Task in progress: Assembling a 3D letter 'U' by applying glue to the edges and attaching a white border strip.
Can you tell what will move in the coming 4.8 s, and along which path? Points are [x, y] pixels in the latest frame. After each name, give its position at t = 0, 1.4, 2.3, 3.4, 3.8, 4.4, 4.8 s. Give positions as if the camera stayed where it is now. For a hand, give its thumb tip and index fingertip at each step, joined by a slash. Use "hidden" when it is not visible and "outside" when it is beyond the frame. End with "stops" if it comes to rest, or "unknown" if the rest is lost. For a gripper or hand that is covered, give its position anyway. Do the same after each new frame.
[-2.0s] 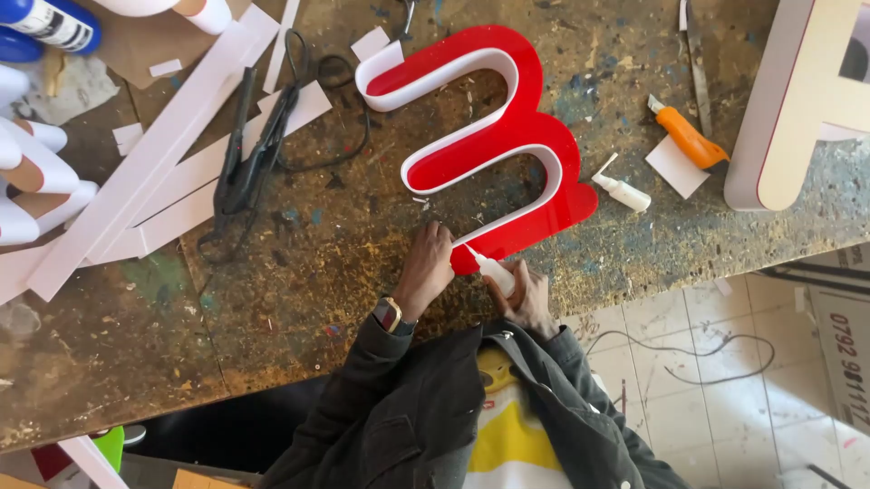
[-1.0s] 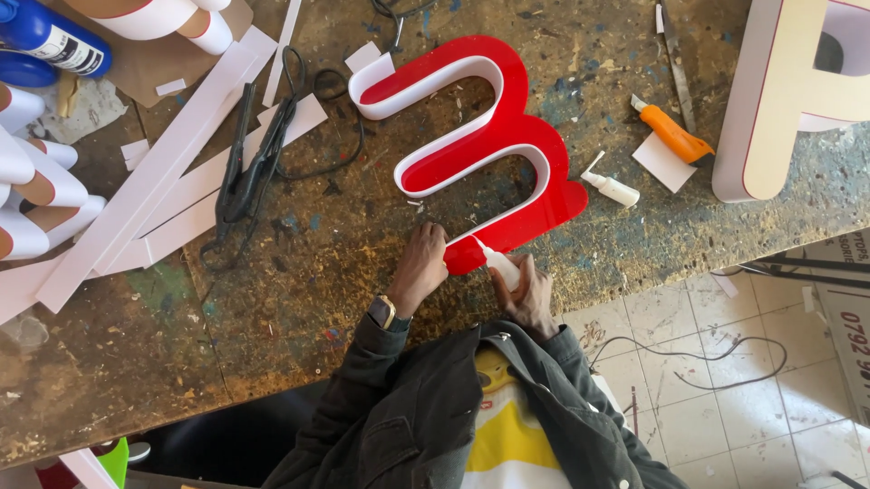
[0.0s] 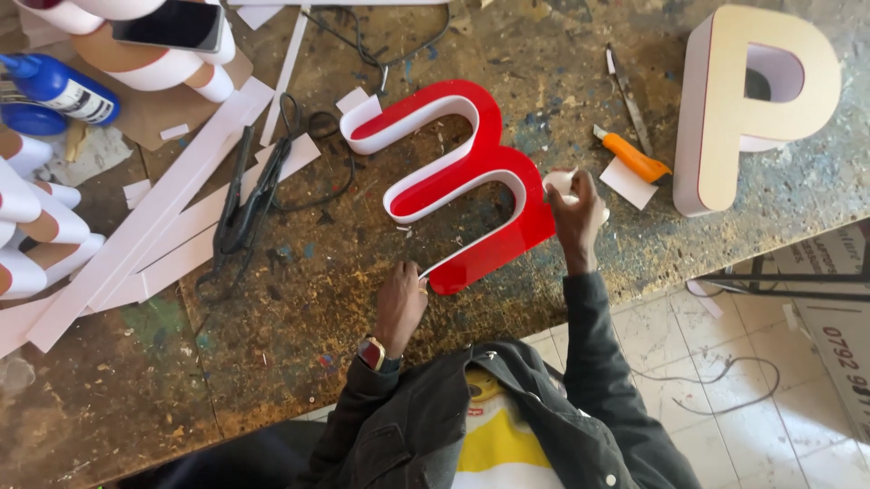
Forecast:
translucent glue bottle with pointed nozzle: [561, 183] [552, 143] stops
small white spray bottle with long spout: [600, 212] [471, 273] [568, 204] stops
left hand: [424, 283]/[417, 279] [402, 265]/[404, 260] [401, 270]/[400, 261] [406, 282]/[403, 268] [407, 281]/[402, 269] [403, 279]/[398, 272] [408, 285]/[400, 280]
right hand: [544, 185]/[563, 182] [456, 271]/[469, 283] [557, 203]/[581, 196] [444, 236]/[439, 234] [444, 240]/[439, 236] [440, 250]/[433, 244] [439, 252]/[434, 246]

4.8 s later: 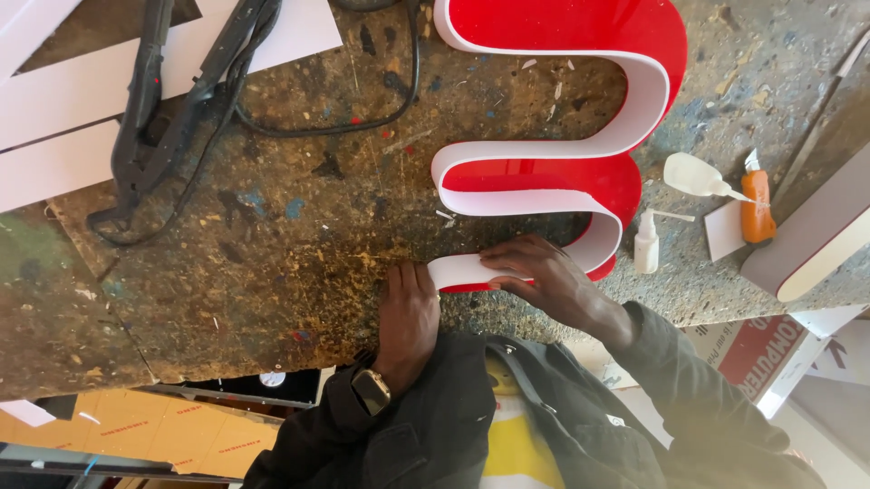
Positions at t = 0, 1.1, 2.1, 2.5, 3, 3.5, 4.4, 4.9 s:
red letter with white border strip: [552, 177] [567, 186] stops
translucent glue bottle with pointed nozzle: [695, 177] [695, 177] [695, 177] [695, 177] [695, 177] [695, 177] [718, 196] [545, 330]
left hand: [426, 284]/[418, 276] [411, 258]/[402, 242] [391, 259]/[393, 233] [399, 265]/[399, 240] [403, 272]/[396, 239] [399, 268]/[396, 243] [398, 247]/[391, 233] [401, 234]/[396, 231]
right hand: [489, 285]/[481, 263] [474, 270]/[468, 248] [466, 255]/[462, 234] [462, 254]/[460, 234] [464, 254]/[457, 229] [463, 255]/[459, 228] [691, 184]/[730, 207] [522, 327]/[548, 309]

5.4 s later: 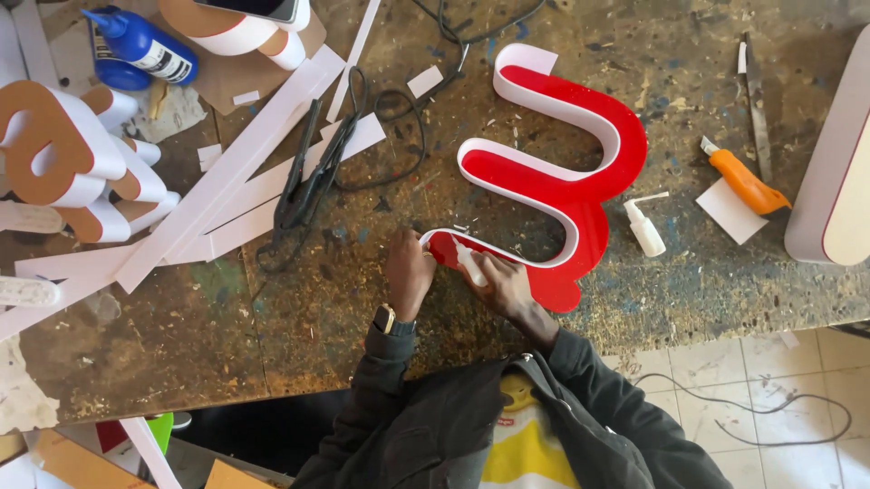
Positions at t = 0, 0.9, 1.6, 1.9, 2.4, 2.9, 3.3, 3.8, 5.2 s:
translucent glue bottle with pointed nozzle: [470, 265] [461, 268] [462, 267] [500, 289] [685, 158] stops
small white spray bottle with long spout: [646, 234] [646, 234] [646, 234] [646, 234] [646, 234] [633, 234] [486, 290] [487, 288] [677, 208]
right hand: [466, 267]/[474, 256] [468, 278]/[460, 265] [471, 275]/[461, 262] [487, 298]/[505, 281] [667, 159]/[698, 157] [616, 244]/[631, 240] [463, 295]/[485, 295] [462, 283]/[483, 293] [569, 250]/[558, 259]

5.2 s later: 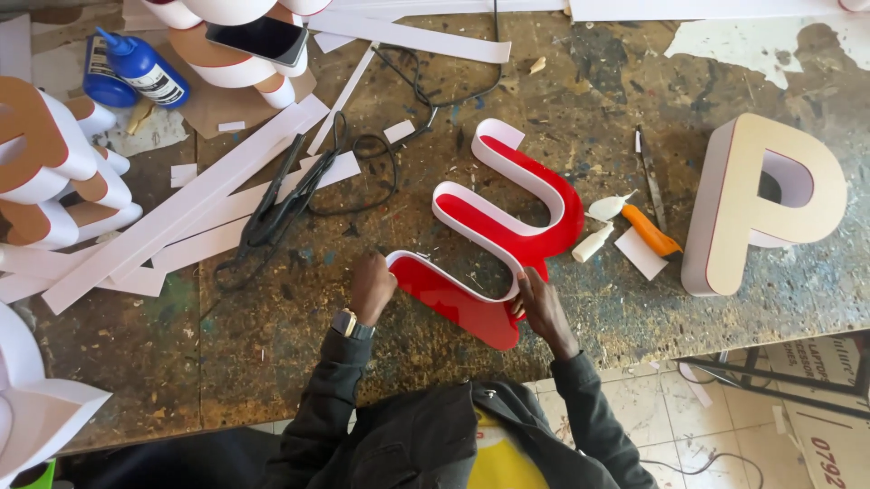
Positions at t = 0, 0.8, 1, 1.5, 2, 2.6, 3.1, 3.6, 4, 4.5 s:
red letter with white border strip: [495, 235] [472, 292] [468, 293] [463, 260] [451, 240] [443, 238] [437, 226] stops
left hand: [388, 278]/[384, 274] [381, 228]/[377, 230] [381, 229]/[382, 229] [382, 234]/[384, 224] [373, 234]/[379, 223] [368, 232]/[373, 221] [373, 221]/[374, 225] [375, 228]/[377, 231] [370, 233]/[373, 238] [366, 240]/[373, 241]
right hand: [516, 271]/[507, 283] [446, 330]/[450, 340] [435, 334]/[444, 344] [411, 223]/[420, 238] [410, 252]/[395, 200] [412, 243]/[386, 202] [407, 239]/[386, 196] [396, 220]/[404, 242] [395, 225]/[405, 245] [393, 227]/[405, 245]

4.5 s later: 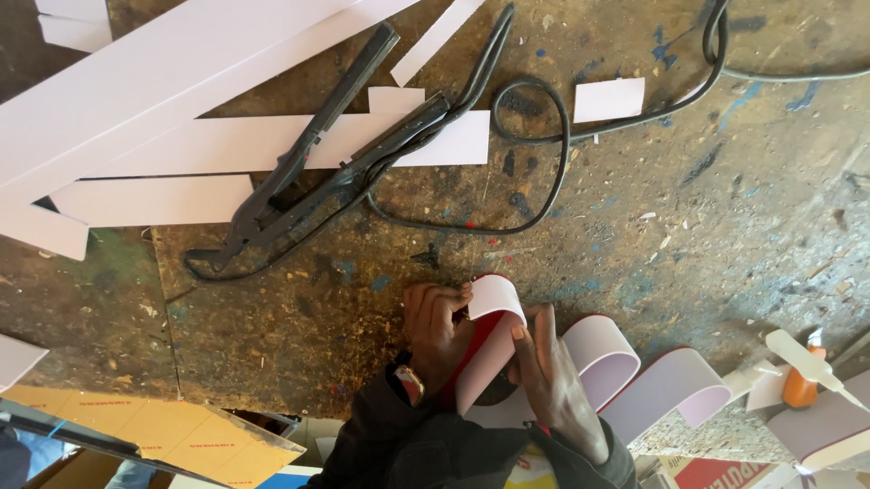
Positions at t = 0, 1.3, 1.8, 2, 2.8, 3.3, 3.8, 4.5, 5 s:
red letter with white border strip: [580, 391] [578, 393] [580, 387] [586, 384] [579, 388] [576, 399] [578, 389] [565, 420] [549, 393]
left hand: [456, 294]/[467, 302] [457, 298]/[465, 299] [460, 299]/[467, 303] [470, 300]/[470, 303] [467, 308]/[472, 301] [470, 302]/[467, 307] [459, 305]/[470, 299] [465, 300]/[464, 313] [469, 278]/[455, 281]
right hand: [514, 326]/[512, 332] [507, 316]/[514, 331] [519, 317]/[513, 303] [538, 326]/[535, 316] [529, 332]/[519, 319] [528, 334]/[520, 329] [525, 335]/[516, 319] [565, 387]/[580, 342] [762, 429]/[764, 429]

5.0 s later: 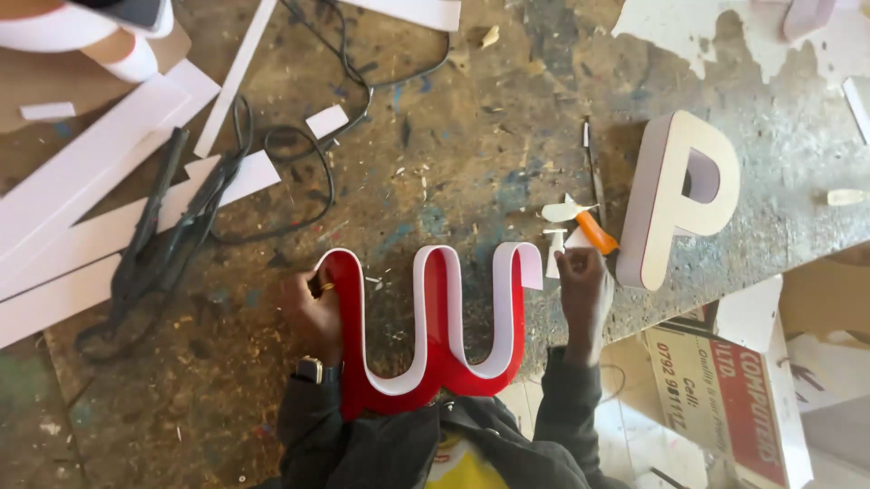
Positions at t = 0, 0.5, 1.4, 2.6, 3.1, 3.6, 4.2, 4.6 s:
red letter with white border strip: [436, 326] [447, 318] [445, 314] [442, 312] [444, 317] [444, 316] [441, 322] [437, 307]
translucent glue bottle with pointed nozzle: [561, 212] [570, 205] [367, 268] [358, 270] [441, 169] [431, 182] stops
small white spray bottle with long spout: [555, 258] [555, 258] [555, 258] [555, 258] [555, 258] [561, 254] [426, 244] [380, 272]
left hand: [325, 268]/[314, 273] [324, 265]/[325, 272] [321, 266]/[324, 275] [318, 262]/[321, 269] [340, 269]/[326, 270] [321, 271]/[320, 274] [316, 285]/[321, 290] [315, 274]/[322, 276]
right hand: [555, 249]/[566, 254] [570, 200]/[580, 204] [372, 283]/[364, 261] [366, 284]/[357, 268] [435, 176]/[457, 155] [560, 245]/[586, 246] [405, 256]/[403, 234] [361, 277]/[372, 275]

